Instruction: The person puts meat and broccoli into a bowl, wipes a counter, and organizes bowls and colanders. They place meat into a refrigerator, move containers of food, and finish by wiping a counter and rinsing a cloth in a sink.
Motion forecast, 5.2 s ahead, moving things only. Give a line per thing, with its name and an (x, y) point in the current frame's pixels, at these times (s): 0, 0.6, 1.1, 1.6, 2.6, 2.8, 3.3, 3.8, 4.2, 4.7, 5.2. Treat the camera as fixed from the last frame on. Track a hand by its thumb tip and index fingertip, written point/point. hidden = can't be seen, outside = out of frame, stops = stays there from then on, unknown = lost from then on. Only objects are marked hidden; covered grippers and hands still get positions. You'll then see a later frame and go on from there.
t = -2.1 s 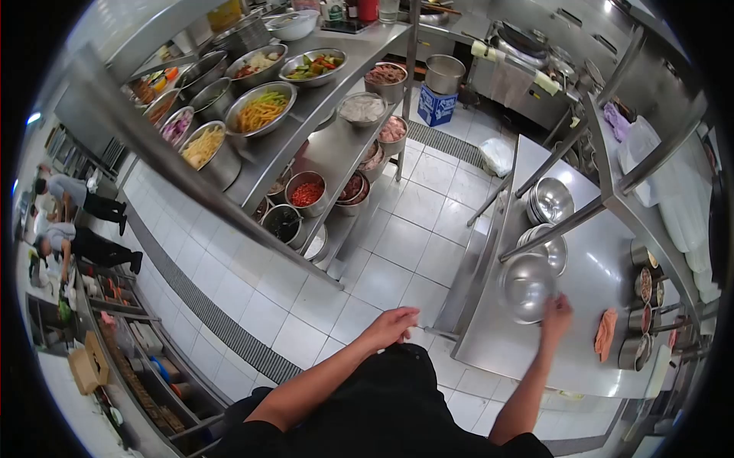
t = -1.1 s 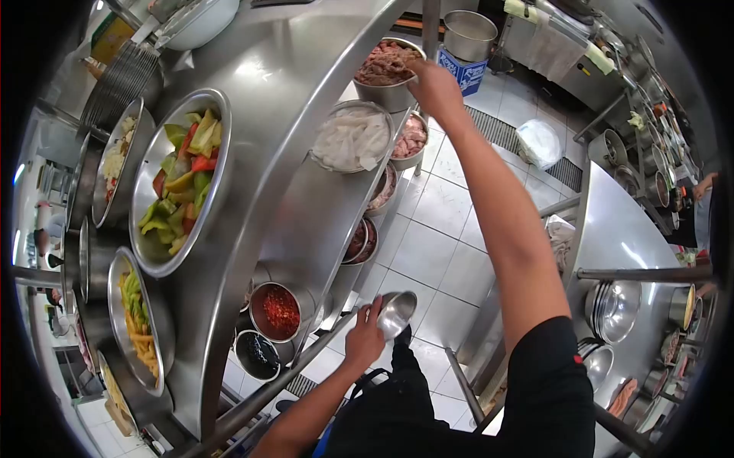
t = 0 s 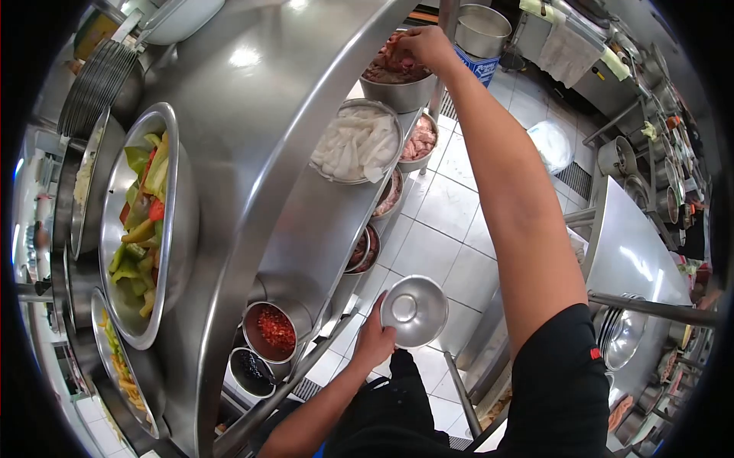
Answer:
small steel bowl: (414, 311) (435, 187) (428, 223) (429, 218) (419, 237) (422, 230) (409, 273) (358, 382) (358, 392) (366, 395) (365, 373)
raw meat pieces: (397, 52) (432, 198) (417, 231) (416, 230) (405, 244) (410, 239) (394, 288) (350, 379) (326, 423) (328, 413) (331, 405)
left hand: (389, 328)/(384, 293) (419, 210)/(417, 186) (405, 243)/(403, 214) (404, 243)/(403, 217) (387, 262)/(385, 232) (391, 256)/(392, 228) (387, 301)/(384, 282) (332, 415)/(330, 394) (321, 430)/(311, 410) (327, 420)/(318, 406) (327, 414)/(323, 397)
right hand: (398, 42)/(399, 42) (449, 176)/(436, 170) (378, 56)/(371, 50) (406, 48)/(398, 52) (412, 47)/(413, 44) (410, 27)/(403, 24) (400, 279)/(407, 272) (334, 406)/(335, 400) (331, 386)/(333, 381) (301, 320)/(303, 317) (333, 407)/(323, 400)

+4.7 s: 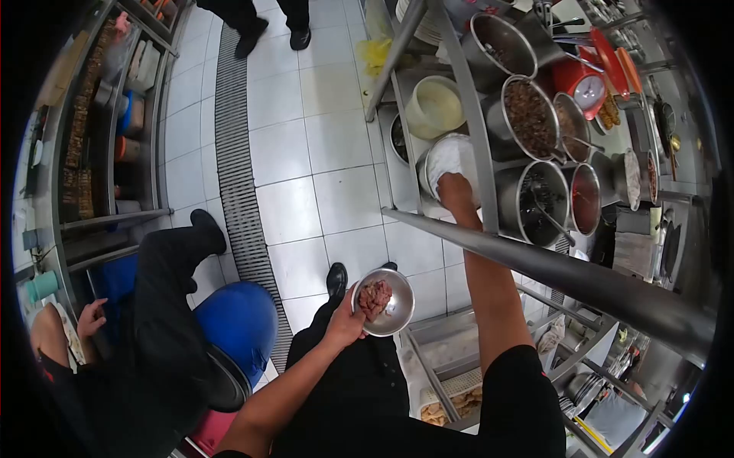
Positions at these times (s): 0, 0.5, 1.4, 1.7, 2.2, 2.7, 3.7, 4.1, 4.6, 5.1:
small steel bowl: (383, 302) (435, 285) outside outside outside stops
raw meat pieces: (374, 299) (430, 286) outside outside outside stops
small steel bowl: hidden hidden (555, 420) (555, 420) (555, 420) (555, 420) (557, 419) (565, 423) outside outside
left hand: (362, 307)/(358, 280) (425, 307)/(435, 281) outside outside outside outside (549, 427)/(546, 423) (560, 431)/(565, 426) outside outside
right hand: (439, 180)/(441, 179) (451, 303)/(450, 287) outside outside outside outside outside outside outside outside

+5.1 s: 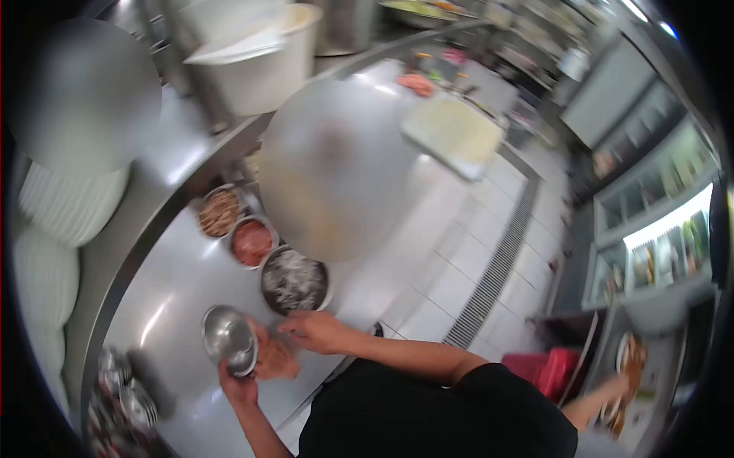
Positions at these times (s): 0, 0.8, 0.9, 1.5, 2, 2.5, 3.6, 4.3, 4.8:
small steel bowl: (229, 339) (286, 349) (291, 366) outside outside hidden outside (357, 381) (404, 280)
pale yellow ginger strips: hidden hidden hidden hidden hidden hidden outside (355, 379) (399, 285)
left hand: (220, 355)/(226, 346) (261, 361)/(266, 344) (268, 380)/(272, 367) outside outside unknown
right hand: (292, 333)/(290, 329) (356, 369)/(357, 362) (352, 372)/(352, 367) outside/(227, 457) unknown

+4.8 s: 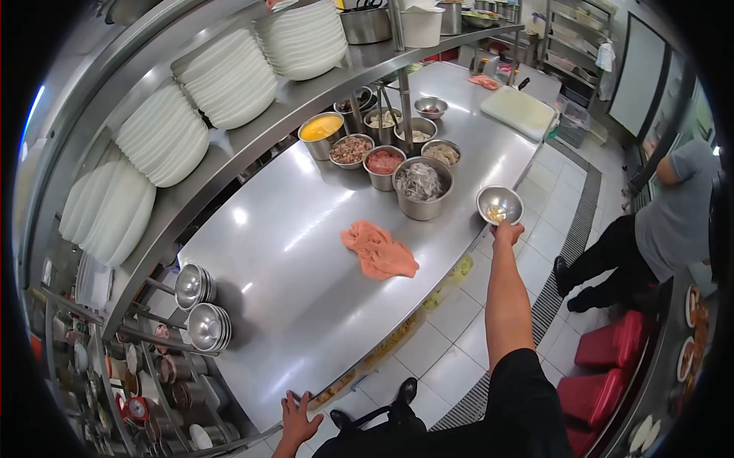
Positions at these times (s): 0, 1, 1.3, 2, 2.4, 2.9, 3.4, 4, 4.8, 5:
small steel bowl: (499, 206) (491, 139) (491, 139) (491, 139) (479, 137) (425, 107) stops
pale yellow ginger strips: (495, 213) (489, 143) (489, 143) (489, 143) (479, 141) (426, 112) stops
small steel bowl: (206, 326) (206, 326) (196, 319) (355, 305) (443, 235) (482, 196) (542, 198) (539, 182) stops
broccoli florets: hidden hidden hidden hidden hidden hidden hidden (536, 150) (540, 177) (540, 177)
left hand: (322, 416)/(306, 392) (188, 316)/(186, 311) (173, 301)/(170, 293) (349, 324)/(346, 311) (433, 233)/(424, 224) (469, 191)/(467, 189) (535, 193)/(532, 197) (536, 180)/(534, 183) stops
right hand: (505, 216)/(515, 221) (473, 407)/(470, 411) (471, 397)/(470, 396) (528, 202)/(523, 206) (491, 139)/(498, 139) (453, 116)/(450, 117) (545, 182)/(544, 184) (539, 147)/(539, 146) (536, 148)/(536, 149) (543, 145)/(539, 145)

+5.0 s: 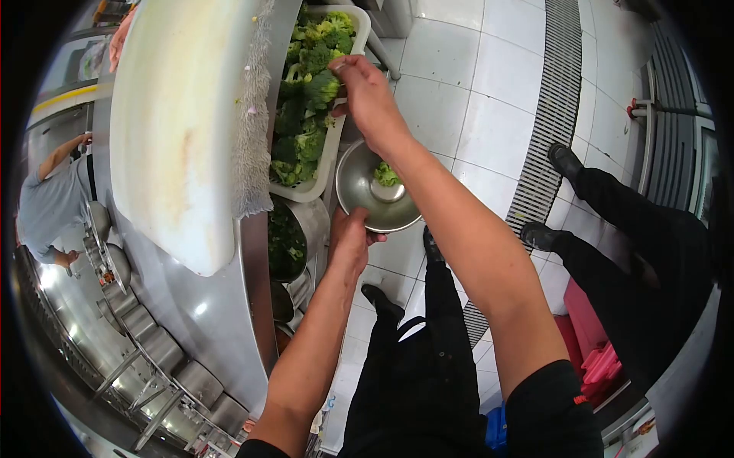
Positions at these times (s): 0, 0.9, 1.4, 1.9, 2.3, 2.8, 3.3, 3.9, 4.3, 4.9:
small steel bowl: (382, 185) (384, 180) (384, 180) (381, 190) (388, 210) (161, 296) (100, 234) stops
broccoli florets: (387, 174) (389, 169) (382, 193) (380, 192) (379, 212) (166, 298) (102, 235) stops
orange cloth: (252, 424) (252, 424) (252, 424) (252, 424) (252, 424) (252, 424) (252, 424) (247, 411) (280, 380) (268, 423)
left hand: (367, 207)/(370, 192) (365, 201)/(370, 189) (367, 203)/(372, 189) (363, 207)/(370, 191) (367, 229)/(374, 212) (167, 325)/(165, 310) (155, 290)/(149, 280) (238, 438)/(232, 435) (259, 431)/(251, 428) outside
right hand: (333, 68)/(324, 72) (337, 112)/(336, 110) (299, 118)/(295, 100) (324, 123)/(324, 102) (392, 207)/(382, 177) (500, 287)/(502, 293) (475, 291)/(480, 299) (318, 403)/(320, 391) (405, 426)/(413, 421) outside/(302, 452)

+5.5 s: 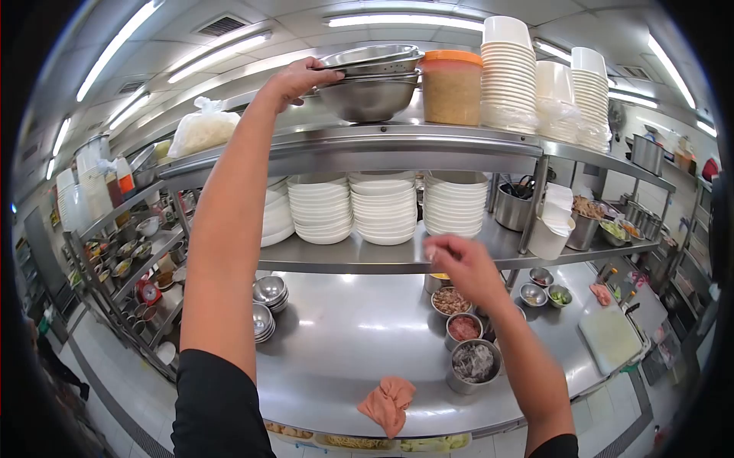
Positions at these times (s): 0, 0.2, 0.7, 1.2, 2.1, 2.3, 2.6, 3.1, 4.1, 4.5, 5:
perforated steel colander: (369, 64) (365, 56) (223, 75) (295, 370) stops
large steel strainer bowl: (367, 53) (349, 109) (314, 258) (298, 363) (302, 367) (302, 367) (304, 367) (291, 351) hidden hidden hidden
large steel mixing bowl: (367, 98) (367, 98) (363, 100) (371, 196) (384, 349) (395, 349) (404, 349) (406, 348) (406, 348) (414, 348) (412, 350)
medium steel mixing bowl: hidden (363, 76) (357, 77) (371, 185) (390, 340) (398, 345) (406, 347) (409, 348) (409, 348) (416, 350) (352, 307)
left hand: (342, 74)/(326, 73) (337, 45)/(324, 55) (151, 80)/(166, 73) (297, 392)/(284, 386) outside/(264, 456) (281, 432)/(272, 430) (275, 370)/(267, 366) (255, 350)/(252, 352) (287, 354)/(289, 352) (389, 341)/(383, 336) (333, 314)/(333, 315)
right hand: (432, 248)/(430, 242) (421, 143)/(428, 132) (377, 90)/(404, 67) (372, 72)/(387, 80) (417, 377)/(426, 364) (413, 374)/(422, 366) (409, 375)/(419, 369) (367, 389)/(376, 383) (366, 375)/(370, 375) (442, 370)/(434, 376) (434, 371)/(443, 367)

